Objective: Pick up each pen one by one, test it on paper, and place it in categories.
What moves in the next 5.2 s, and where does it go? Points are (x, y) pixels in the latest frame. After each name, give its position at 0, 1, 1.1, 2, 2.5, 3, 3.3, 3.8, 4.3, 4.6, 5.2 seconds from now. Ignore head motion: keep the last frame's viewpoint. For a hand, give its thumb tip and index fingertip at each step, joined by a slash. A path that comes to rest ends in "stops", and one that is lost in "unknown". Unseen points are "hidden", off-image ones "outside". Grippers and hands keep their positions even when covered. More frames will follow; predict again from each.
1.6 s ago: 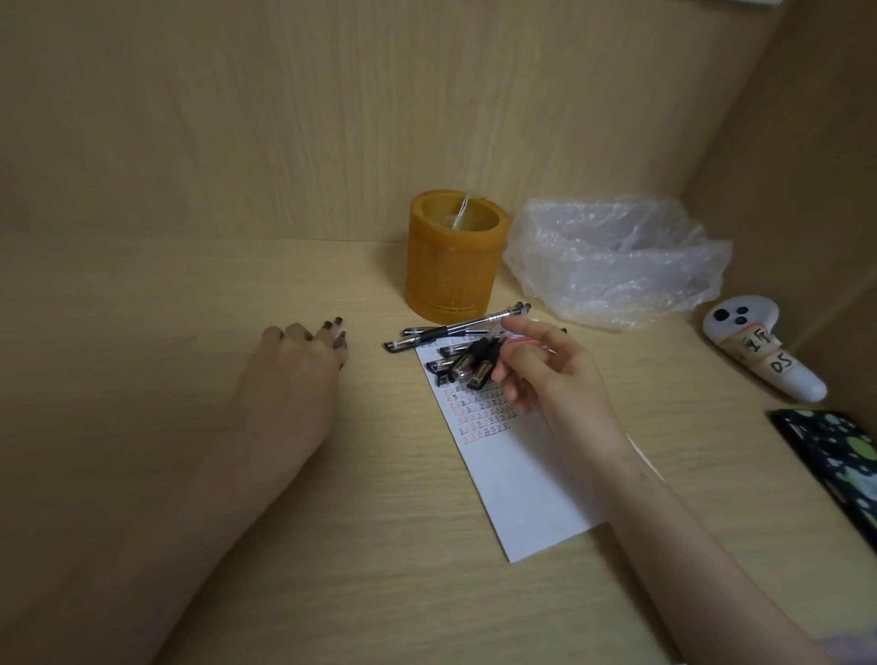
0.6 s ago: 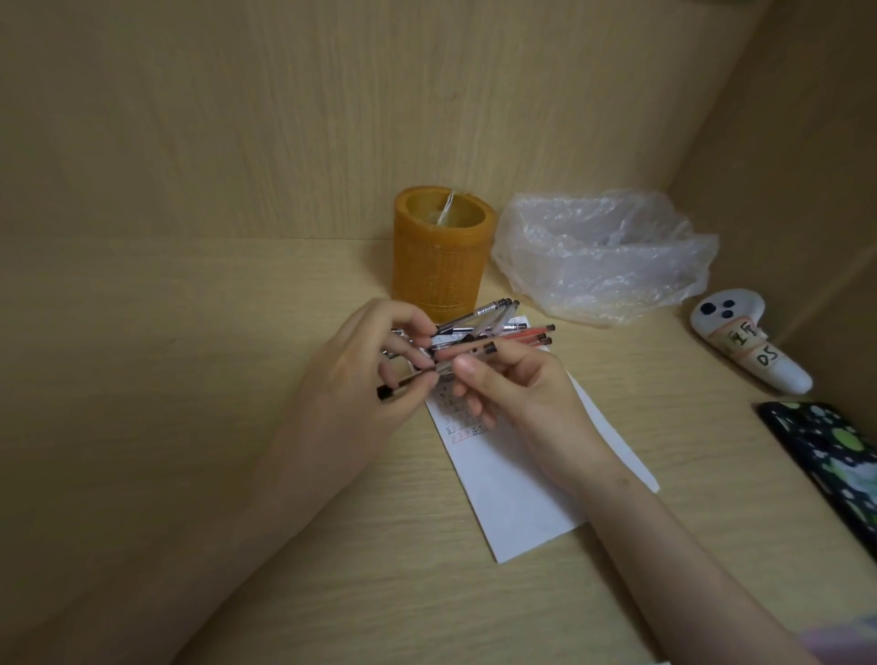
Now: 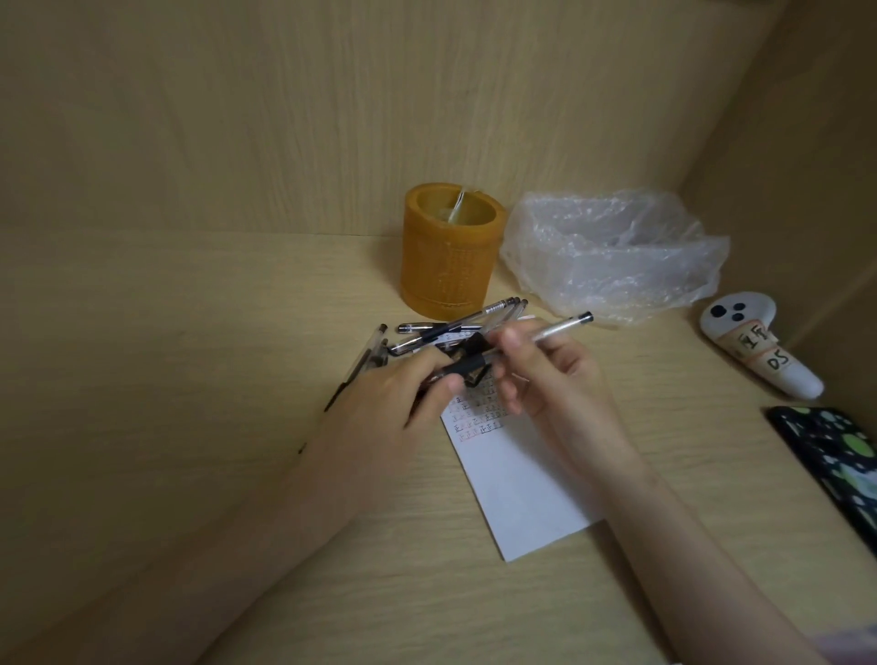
black capped gel pen: (504, 352) (544, 360) (564, 352) (588, 369) stops
left hand: (458, 376)/(459, 385) (491, 388)/(490, 376) (487, 391)/(475, 374) (506, 464)/(489, 417) stops
right hand: (494, 331)/(487, 339) (499, 351)/(528, 373) (529, 321)/(555, 354) (526, 376)/(545, 407) (520, 373)/(535, 408) (523, 374)/(539, 408) (524, 379)/(543, 410) (523, 376)/(544, 408) (521, 376)/(535, 409) (525, 379)/(538, 409) (525, 378)/(544, 407)

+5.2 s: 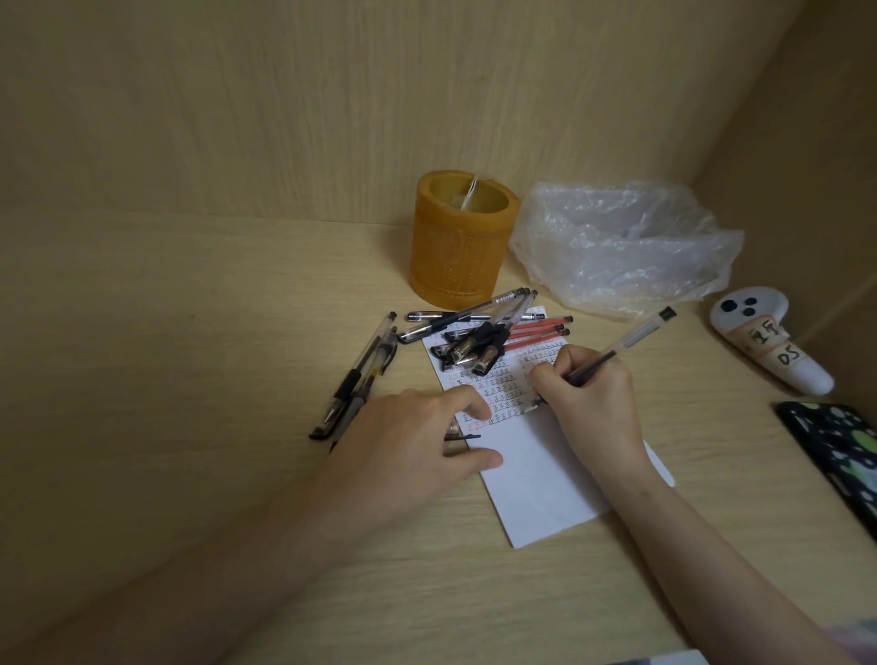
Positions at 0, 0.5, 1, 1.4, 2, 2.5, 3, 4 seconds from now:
black capped gel pen: (600, 361) (619, 353) (579, 361) (553, 343) (521, 333) (517, 309) (490, 325) hidden
black capped gel pen: (354, 374) (354, 374) (354, 374) (354, 374) (354, 374) (362, 361) (356, 323) (516, 349)
left hand: (511, 451)/(496, 410) (480, 390)/(488, 353) (493, 406)/(493, 322) (485, 386)/(489, 402) (474, 374)/(484, 408) (371, 335)/(349, 332) (360, 314)/(341, 320) (472, 378)/(482, 406)
right hand: (535, 369)/(554, 397) (561, 319)/(541, 346) (526, 338)/(562, 372) (525, 348)/(500, 355) (496, 334)/(482, 363) (489, 304)/(507, 309) (513, 334)/(526, 297) (524, 328)/(506, 338)

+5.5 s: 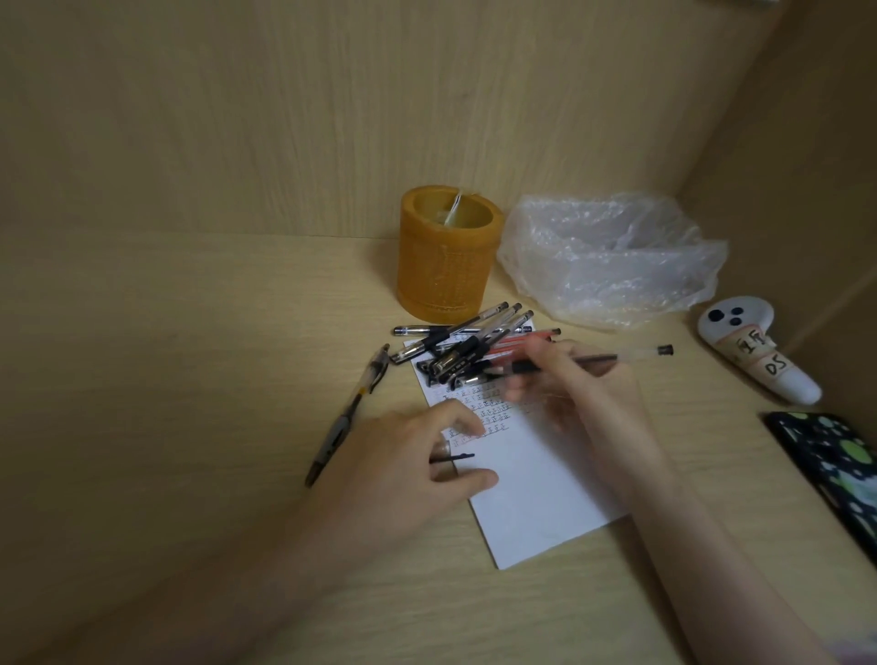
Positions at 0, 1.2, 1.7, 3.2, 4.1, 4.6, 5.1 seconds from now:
black capped gel pen: (575, 361) (582, 373) (582, 373) (584, 374) (589, 371) (575, 368) (545, 384)
left hand: (510, 475)/(493, 432) (501, 464)/(489, 418) (500, 464)/(491, 419) (498, 464)/(488, 420) (498, 466)/(490, 419) (469, 420)/(476, 341) (476, 423)/(484, 413)
right hand: (529, 339)/(515, 360) (521, 378)/(544, 407) (521, 378)/(543, 408) (521, 382)/(543, 410) (526, 378)/(547, 406) (528, 340)/(513, 375) (481, 389)/(493, 388)

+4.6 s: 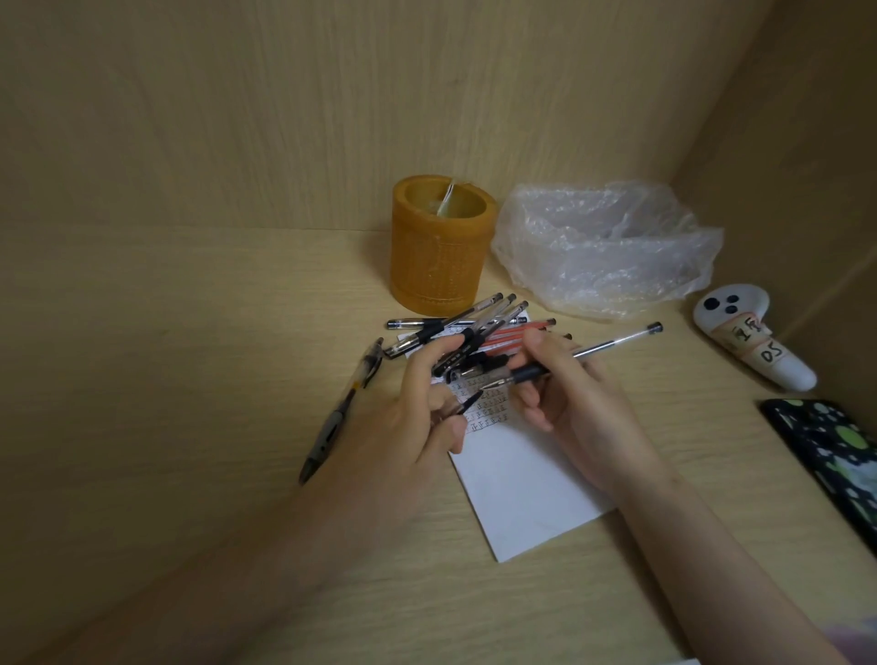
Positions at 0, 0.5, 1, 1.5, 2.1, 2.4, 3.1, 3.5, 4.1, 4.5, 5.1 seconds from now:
black capped gel pen: (571, 358) (542, 375) (518, 367) (535, 352) (522, 369) (508, 390) stops
gray retractable pen: (343, 409) (343, 409) (343, 409) (359, 373) (373, 357) (468, 368) (546, 390) (575, 402) (577, 340) (596, 353) (598, 358)
left hand: (465, 413)/(471, 332) (472, 416)/(480, 405) (460, 395)/(455, 425) (464, 374)/(440, 369) (393, 347)/(358, 360) (464, 382)/(439, 386) (469, 388)/(479, 406) (483, 443)/(505, 437) (484, 458)/(511, 432) (482, 456)/(507, 421) (479, 456)/(510, 430)
right hand: (524, 331)/(509, 366) (477, 381)/(489, 380) (491, 366)/(468, 369) (516, 329)/(492, 342) (511, 337)/(536, 294) (519, 326)/(494, 330) (590, 292)/(576, 329) (584, 319)/(577, 315) (616, 293)/(541, 318) (549, 334)/(541, 322) (520, 362)/(540, 395)

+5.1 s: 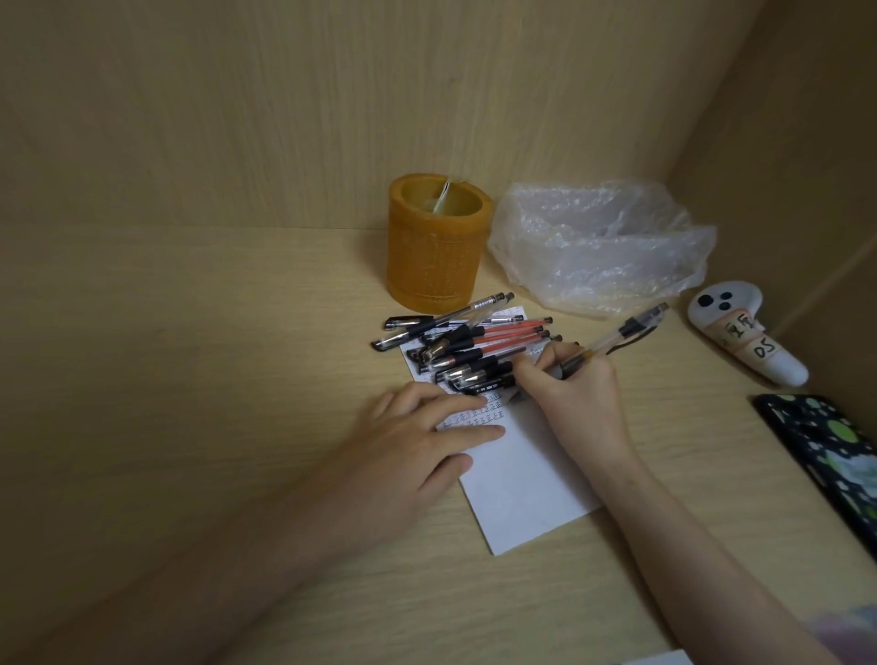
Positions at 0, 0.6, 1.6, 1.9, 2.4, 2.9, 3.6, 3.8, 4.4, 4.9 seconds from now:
gray retractable pen: (592, 354) (586, 354) (586, 354) (586, 354) (586, 354) (585, 354) (603, 347) (587, 358) (571, 369) (553, 352)
left hand: (475, 451)/(506, 426) (474, 452)/(508, 424) (473, 451)/(507, 424) (475, 453)/(507, 424) (472, 451)/(505, 425) (473, 451)/(505, 424) (474, 451)/(508, 424) (474, 449)/(506, 422) (473, 450)/(506, 424) (466, 431)/(482, 423)
right hand: (516, 358)/(535, 391) (516, 364)/(532, 396) (515, 371)/(532, 396) (516, 369)/(532, 395) (514, 369)/(533, 397) (514, 370)/(537, 397) (584, 301)/(555, 354) (555, 321)/(573, 303) (528, 335)/(569, 282) (544, 325)/(610, 281)

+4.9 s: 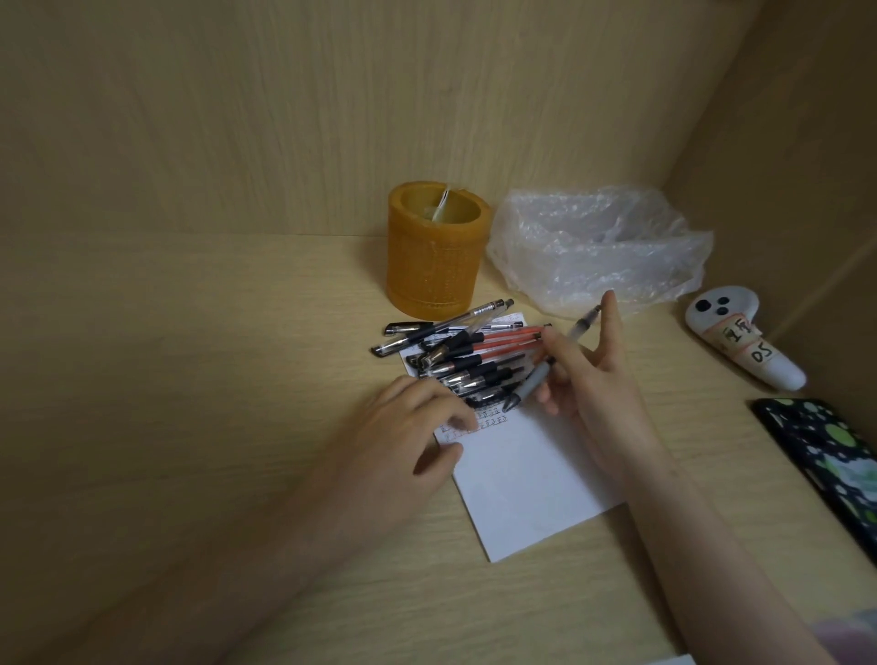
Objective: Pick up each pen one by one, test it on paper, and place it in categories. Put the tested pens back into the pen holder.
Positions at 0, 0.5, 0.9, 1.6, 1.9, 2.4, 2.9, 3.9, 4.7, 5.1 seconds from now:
gray retractable pen: (552, 358) (520, 362) (513, 377) hidden hidden hidden hidden hidden hidden hidden
bunch of black and red pens: (478, 354) (478, 354) (487, 362) (474, 342) (471, 330) (471, 313) (531, 276) (557, 291) (587, 262) (553, 281)
orange bamboo pen holder: (436, 251) (436, 251) (436, 251) (436, 251) (436, 251) (436, 251) (436, 251) (435, 251) (444, 313) (441, 315)
left hand: (467, 438)/(482, 430) (519, 500)/(531, 485) (514, 513)/(532, 496) (516, 516)/(534, 498) (513, 515)/(533, 499) (515, 517)/(536, 498) (514, 514)/(534, 494) (441, 271)/(376, 189) (502, 351)/(383, 249) (454, 267)/(361, 197)
right hand: (543, 332)/(609, 287) (514, 347)/(603, 284) (523, 407)/(484, 296) (478, 374)/(454, 322) (470, 355)/(451, 311) (473, 335)/(471, 306) (488, 305)/(489, 300) (512, 312)/(503, 297) (531, 290)/(515, 283) (501, 314)/(479, 305)

